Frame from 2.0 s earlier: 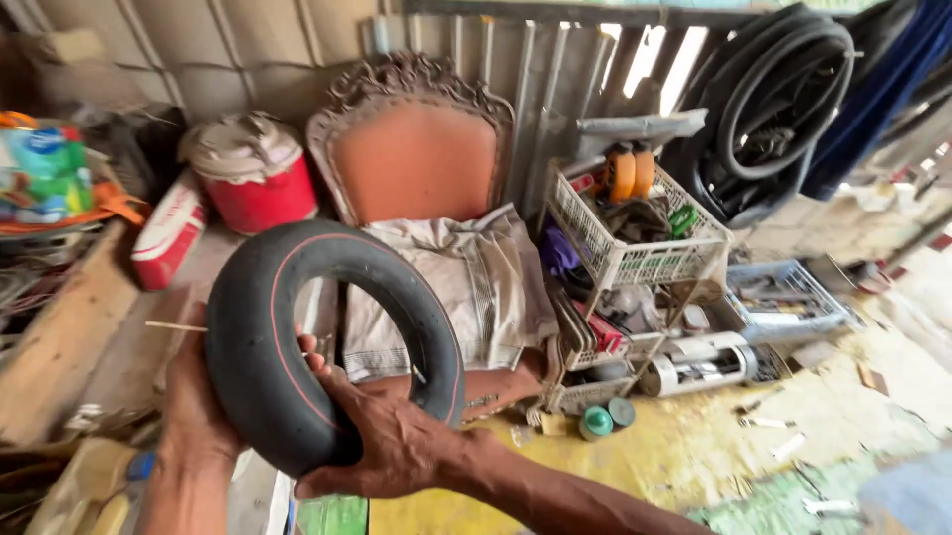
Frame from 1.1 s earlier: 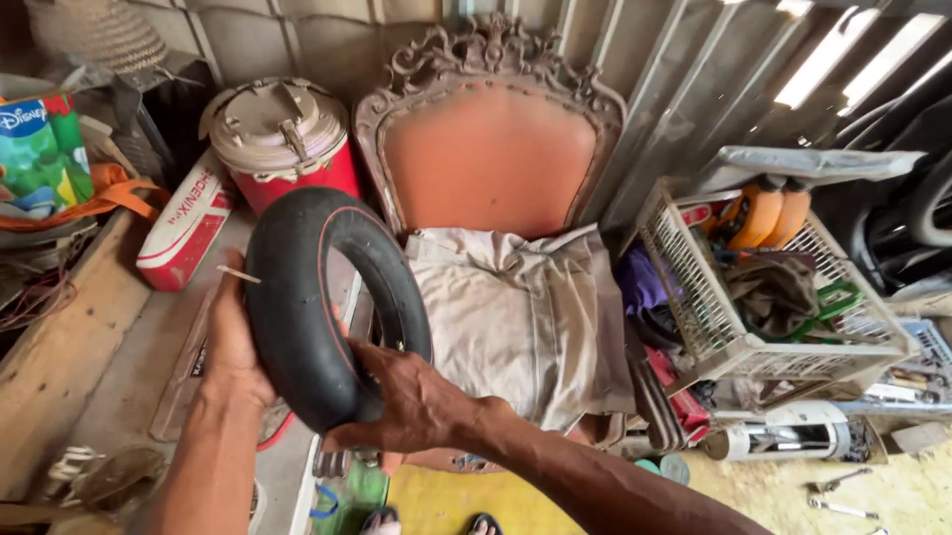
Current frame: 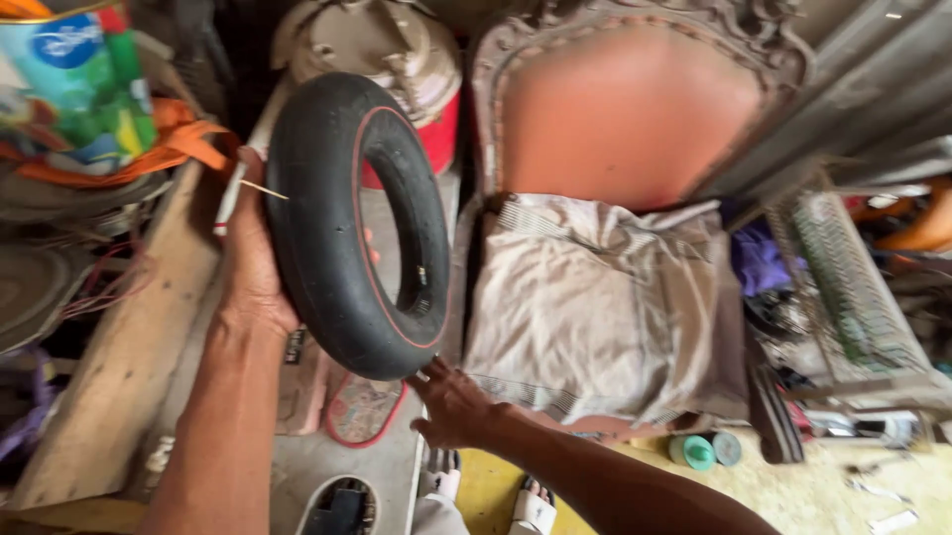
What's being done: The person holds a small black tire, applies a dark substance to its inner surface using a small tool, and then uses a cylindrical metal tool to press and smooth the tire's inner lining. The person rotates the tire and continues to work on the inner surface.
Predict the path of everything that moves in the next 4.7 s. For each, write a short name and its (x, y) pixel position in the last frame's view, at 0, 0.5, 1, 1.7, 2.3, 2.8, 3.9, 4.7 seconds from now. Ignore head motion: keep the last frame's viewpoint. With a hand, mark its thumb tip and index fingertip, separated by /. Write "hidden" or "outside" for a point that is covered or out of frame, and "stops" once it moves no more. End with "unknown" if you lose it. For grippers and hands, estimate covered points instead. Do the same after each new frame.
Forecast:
black inflated inner tube with red stripe: (357, 226) (331, 245) (276, 271) (302, 300) (672, 468) outside outside outside
white oval tub of small parts: (339, 508) (339, 508) (339, 508) (324, 533) outside outside outside outside
flat black rubber piece: (341, 511) (341, 511) (341, 511) (320, 534) outside outside outside outside
left hand: (230, 148)/(341, 186) (207, 163)/(319, 189) (135, 192)/(257, 218) (167, 223)/(280, 237) (646, 339)/(707, 400) outside outside outside
right hand: (413, 426)/(396, 364) (389, 428)/(352, 399) (390, 403)/(374, 365) (366, 492)/(354, 483) outside outside outside outside

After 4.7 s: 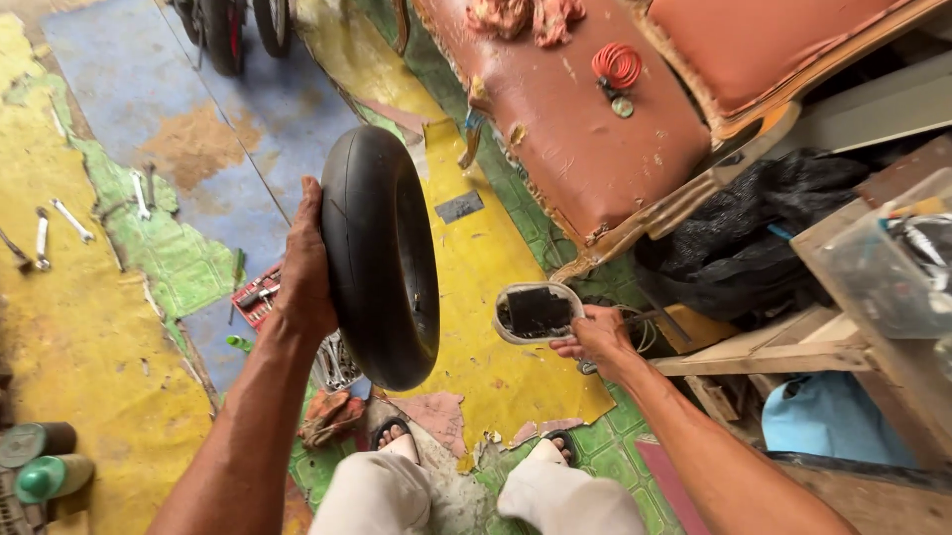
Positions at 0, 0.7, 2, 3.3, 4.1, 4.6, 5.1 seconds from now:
black inflated inner tube with red stripe: (379, 259) (428, 272) (437, 298) (431, 297) (425, 296) stops
white oval tub of small parts: (538, 312) (496, 299) (481, 308) stops
flat black rubber piece: (537, 311) (495, 298) (486, 289) (465, 283) stops
small metal valve tool: hidden hidden hidden (483, 291) (494, 291) (465, 294) (441, 309)
left hand: (308, 178)/(379, 191) (396, 238)/(427, 236) (440, 284)/(438, 303) (413, 272)/(427, 272) (405, 275)/(415, 269) (393, 273)/(418, 270) (393, 272)/(397, 261)
right hand: (573, 325)/(559, 319) (517, 302)/(510, 298) (496, 276)/(499, 271) (491, 297)/(490, 295) (491, 288)/(493, 287) (468, 282)/(466, 283) (441, 302)/(441, 298)

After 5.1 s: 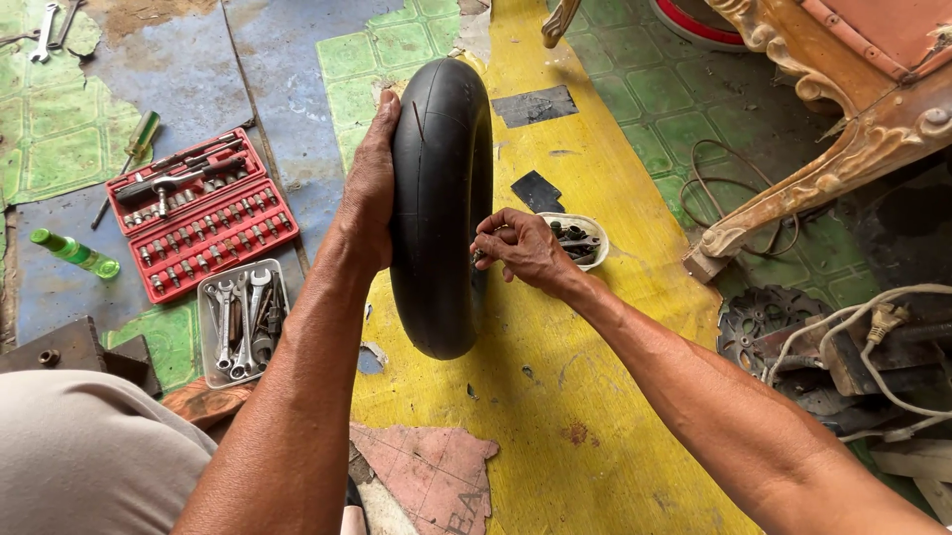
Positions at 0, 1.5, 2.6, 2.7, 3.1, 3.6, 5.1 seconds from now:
black inflated inner tube with red stripe: (440, 208) (473, 212) (480, 219) (479, 222) (476, 223) (476, 224) (474, 180)
left hand: (381, 103)/(405, 118) (418, 99)/(478, 146) (427, 114)/(481, 159) (426, 114)/(479, 160) (422, 118)/(476, 162) (421, 119)/(479, 160) (443, 229)/(464, 240)
right hand: (481, 236)/(482, 234) (483, 249)/(482, 236) (487, 251)/(490, 248) (487, 254)/(491, 245) (476, 269)/(479, 257) (481, 257)/(480, 254) (473, 217)/(474, 226)

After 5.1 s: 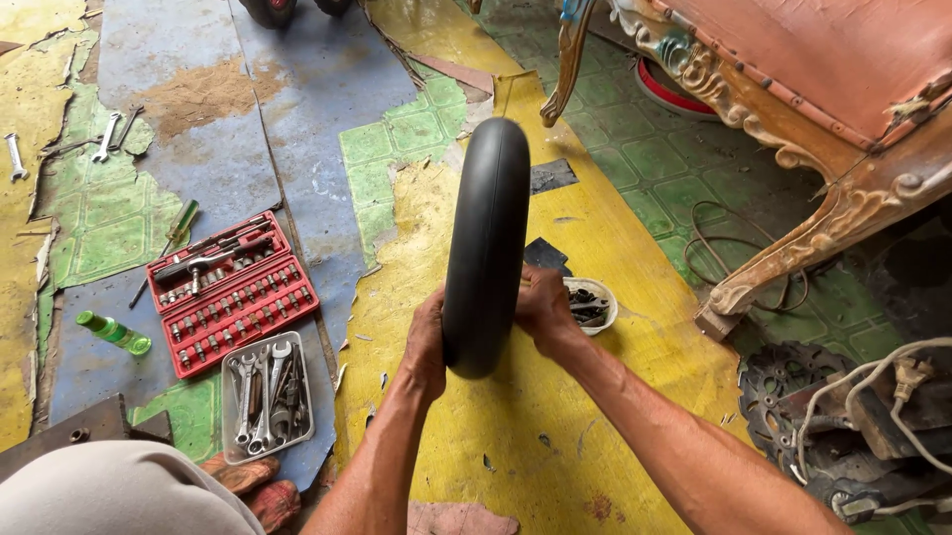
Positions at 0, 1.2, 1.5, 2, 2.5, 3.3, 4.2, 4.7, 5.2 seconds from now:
black inflated inner tube with red stripe: (486, 247) (453, 264) (463, 258) (455, 256) (455, 258) (451, 260) (427, 275) stops
left hand: (459, 294)/(479, 304) (499, 312)/(500, 302) (496, 307)/(502, 304) (489, 309)/(492, 305) (486, 300)/(489, 302) (482, 302)/(487, 301) (469, 303)/(481, 299) (470, 306)/(479, 305) (476, 313)/(486, 310)
right hand: (487, 282)/(488, 290) (488, 282)/(482, 271) (489, 284)/(485, 274) (486, 278)/(484, 271) (484, 278)/(487, 269) (482, 282)/(485, 270) (476, 282)/(474, 275) stops

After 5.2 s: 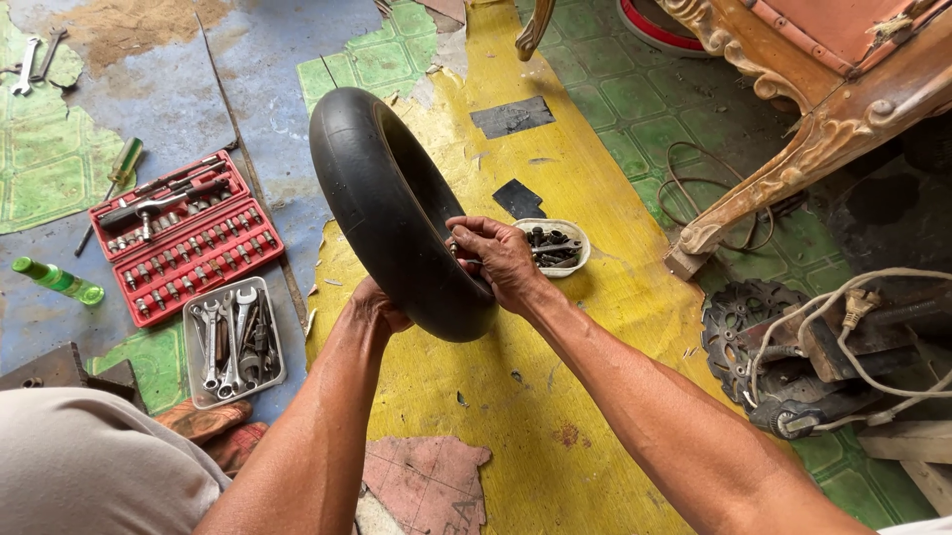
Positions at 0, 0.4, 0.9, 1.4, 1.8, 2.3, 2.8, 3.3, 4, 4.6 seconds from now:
black inflated inner tube with red stripe: (403, 215) (405, 215) (407, 218) (414, 201) (417, 184) (437, 247) (502, 304) (496, 305) stops
small metal valve tool: (454, 247) (453, 244) (460, 252) (443, 240) (430, 232) (413, 256) (462, 303) (456, 306) (456, 302) (457, 298)
left hand: (449, 252)/(460, 250) (443, 248)/(456, 242) (449, 247)/(458, 246) (357, 185)/(414, 215) (426, 187)/(344, 163) (363, 173)/(371, 184) (441, 256)/(417, 219) (434, 310)/(442, 314) (450, 307)/(453, 297) (444, 304)/(446, 301)
right hand: (453, 228)/(447, 222) (454, 226)/(450, 225) (456, 229)/(462, 233) (447, 214)/(439, 216) (436, 210)/(434, 215) (427, 251)/(427, 260) (463, 300)/(470, 311) (455, 304)/(469, 319) (461, 307)/(462, 303) (460, 285)/(466, 302)

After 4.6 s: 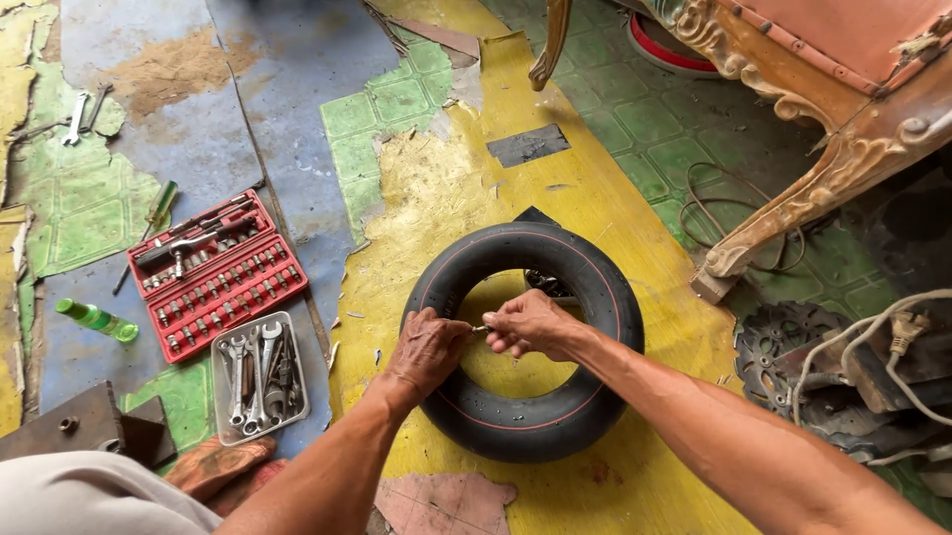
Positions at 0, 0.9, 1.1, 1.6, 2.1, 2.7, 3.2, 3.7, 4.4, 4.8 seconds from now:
right hand: (485, 316)/(491, 333) (486, 335)/(485, 320) (482, 320)/(488, 338) (480, 337)/(486, 332) (482, 331)/(486, 333) (479, 337)/(485, 337) (479, 331)/(486, 331) (480, 334)/(486, 331) (482, 341)/(484, 331) (480, 332)/(487, 336)

